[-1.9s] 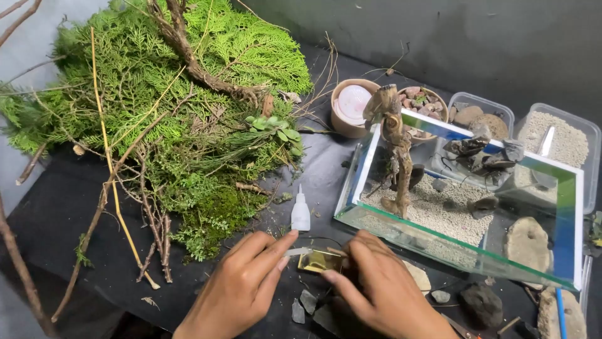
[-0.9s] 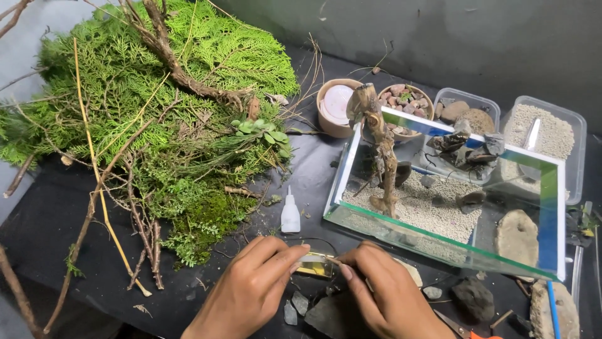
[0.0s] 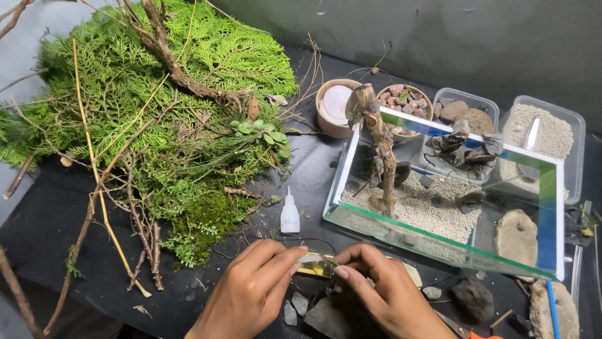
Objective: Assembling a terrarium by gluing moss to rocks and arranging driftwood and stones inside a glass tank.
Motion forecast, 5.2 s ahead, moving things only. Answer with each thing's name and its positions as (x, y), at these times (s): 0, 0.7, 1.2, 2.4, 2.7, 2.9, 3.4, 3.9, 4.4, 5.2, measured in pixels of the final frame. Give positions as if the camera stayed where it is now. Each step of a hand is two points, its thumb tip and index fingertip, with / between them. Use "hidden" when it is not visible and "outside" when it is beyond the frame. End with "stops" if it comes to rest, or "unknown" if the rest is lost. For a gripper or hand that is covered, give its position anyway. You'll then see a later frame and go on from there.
small translucent glue applicator tube: (311, 258) (312, 261) (315, 268) (288, 242) (265, 243) (267, 242) (261, 243) (248, 232) (313, 136) (349, 112)
thin dark forked twig: (331, 264) (329, 268) (332, 275) (429, 281) outside (503, 122) hidden hidden hidden hidden
short brown stick with wiry roots: (241, 192) (241, 192) (241, 192) (241, 192) (241, 192) (241, 192) (241, 192) (241, 192) (272, 173) (346, 128)
left hand: (293, 267)/(305, 250) (293, 269)/(307, 252) (296, 274)/(310, 255) (280, 253)/(286, 234) (258, 253)/(263, 238) (261, 249)/(264, 240) (258, 250)/(258, 238) (253, 241)/(246, 228) (315, 133)/(318, 130) (356, 118)/(354, 114)
right hand: (339, 271)/(337, 269) (336, 274)/(332, 278) (345, 283)/(336, 274) (466, 271)/(441, 267) outside (525, 124)/(513, 107) (445, 170)/(435, 173) (444, 176)/(427, 175) (439, 172)/(421, 171) (433, 169)/(421, 166)

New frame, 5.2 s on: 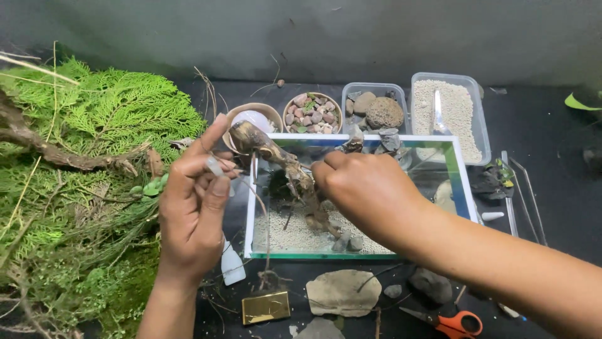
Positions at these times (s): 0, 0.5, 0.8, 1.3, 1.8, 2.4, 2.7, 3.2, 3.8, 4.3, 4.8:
small translucent glue applicator tube: (217, 170) (228, 172) (230, 173) (228, 172) (227, 172) (228, 171) (228, 173) stops
short brown stick with wiry roots: (237, 175) (246, 178) (247, 180) (246, 180) (245, 178) (246, 176) (246, 179) stops
left hand: (226, 176)/(226, 168) (232, 182)/(231, 169) (232, 182)/(235, 169) (231, 182)/(233, 172) (231, 183)/(231, 172) (230, 182)/(230, 173) (232, 183)/(230, 175) (235, 184)/(233, 179) stops
right hand: (349, 181)/(337, 181) (343, 179)/(337, 182) (355, 178)/(340, 187) (359, 177)/(335, 179) (355, 176)/(337, 177) (349, 175)/(343, 179) (358, 174)/(342, 180) (352, 176)/(335, 177) (360, 175)/(338, 176) (355, 175)/(337, 179) (353, 178)/(335, 179)

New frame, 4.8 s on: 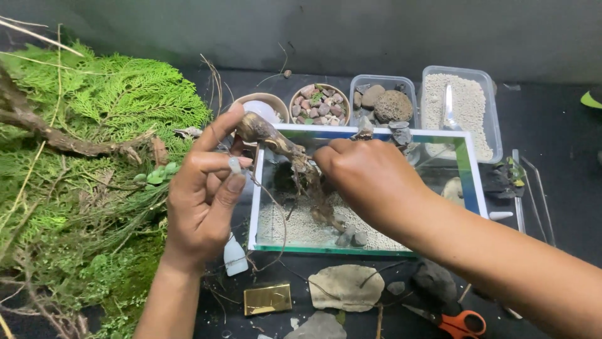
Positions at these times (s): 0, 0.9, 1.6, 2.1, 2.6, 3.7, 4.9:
right hand: (360, 172)/(341, 173) (359, 170)/(341, 176) (362, 173)/(340, 175) (360, 172)/(340, 173) (363, 170)/(343, 172) (358, 170)/(340, 174) (335, 125)/(332, 119)

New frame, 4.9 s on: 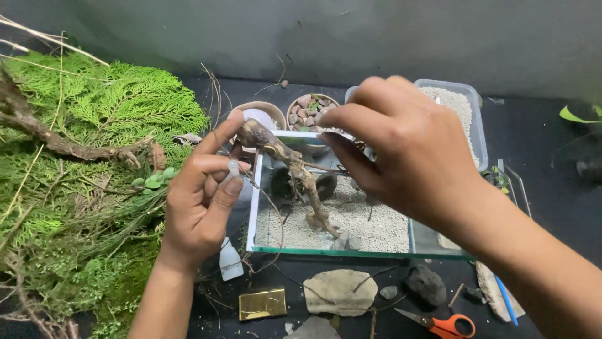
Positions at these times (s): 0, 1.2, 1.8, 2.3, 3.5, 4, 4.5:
small translucent glue applicator tube: (234, 169) (236, 169) (236, 169) (233, 169) (181, 249) (207, 306) (169, 331)
short brown stick with wiry roots: (247, 176) (254, 177) (254, 178) (252, 177) (223, 233) (211, 238) (211, 238)
left hand: (238, 180)/(241, 178) (239, 179)/(243, 175) (240, 179)/(241, 178) (237, 180)/(241, 175) (174, 266)/(188, 247) (199, 318)/(215, 299) outside/(187, 319)
right hand: (332, 131)/(329, 125) (314, 169)/(326, 171) (314, 170)/(325, 168) (313, 171)/(324, 162) (523, 254)/(504, 244) outside/(264, 282) (246, 328)/(243, 314)

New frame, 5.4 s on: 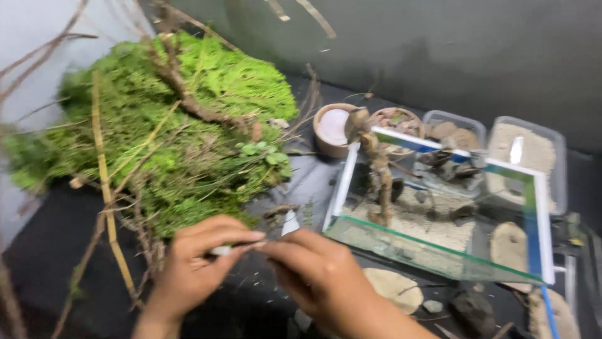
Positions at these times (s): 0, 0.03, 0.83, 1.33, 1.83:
small translucent glue applicator tube: (222, 250) (217, 251) (240, 248) (253, 247) (256, 255)
right hand: (275, 267)/(261, 248) (276, 271)/(260, 247) (518, 187)/(527, 159) (479, 158)/(478, 144) (451, 151)/(454, 137)

